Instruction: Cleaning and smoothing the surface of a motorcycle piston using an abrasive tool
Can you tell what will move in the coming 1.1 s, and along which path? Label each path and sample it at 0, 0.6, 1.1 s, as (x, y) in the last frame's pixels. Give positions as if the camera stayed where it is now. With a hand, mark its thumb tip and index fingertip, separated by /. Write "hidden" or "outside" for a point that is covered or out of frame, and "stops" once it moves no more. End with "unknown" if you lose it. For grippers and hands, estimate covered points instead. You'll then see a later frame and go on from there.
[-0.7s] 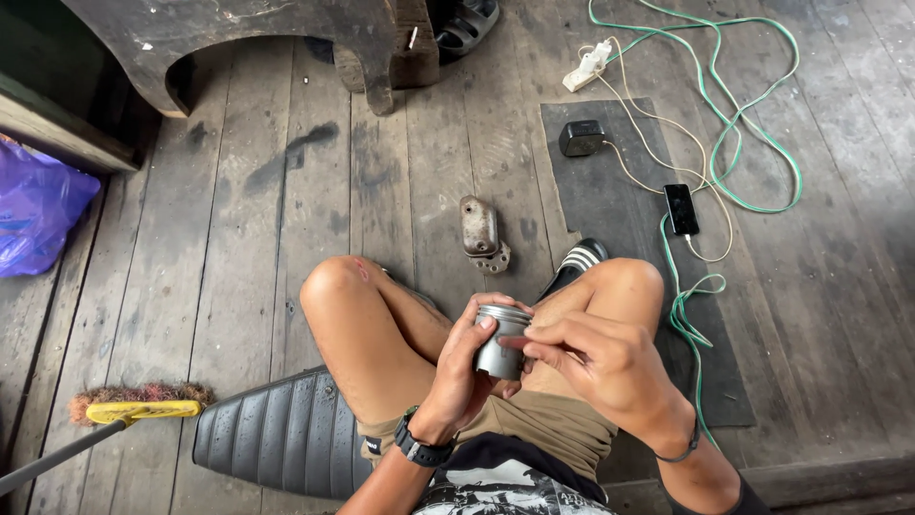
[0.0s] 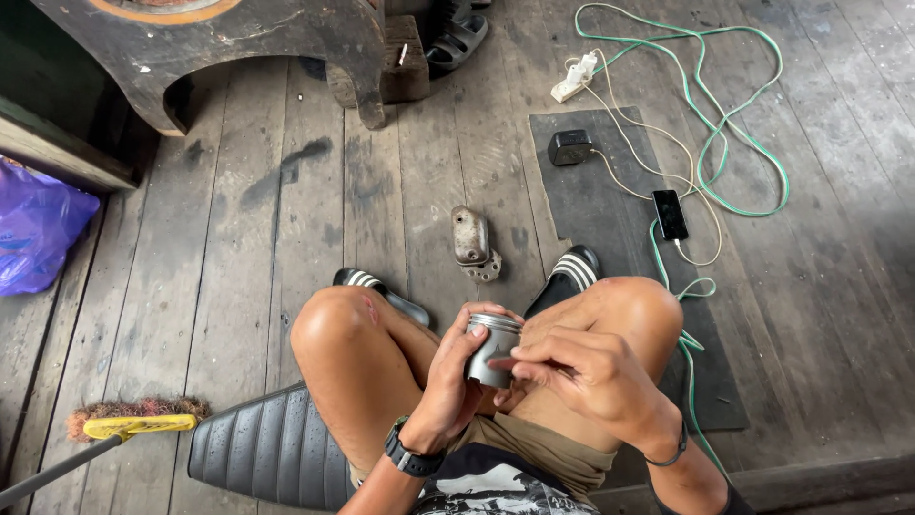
small reddish-brown abrasive piece: (502, 363) (483, 366) (490, 368)
right hand: (516, 375)/(516, 359) (497, 374)/(501, 362) (505, 376)/(510, 366)

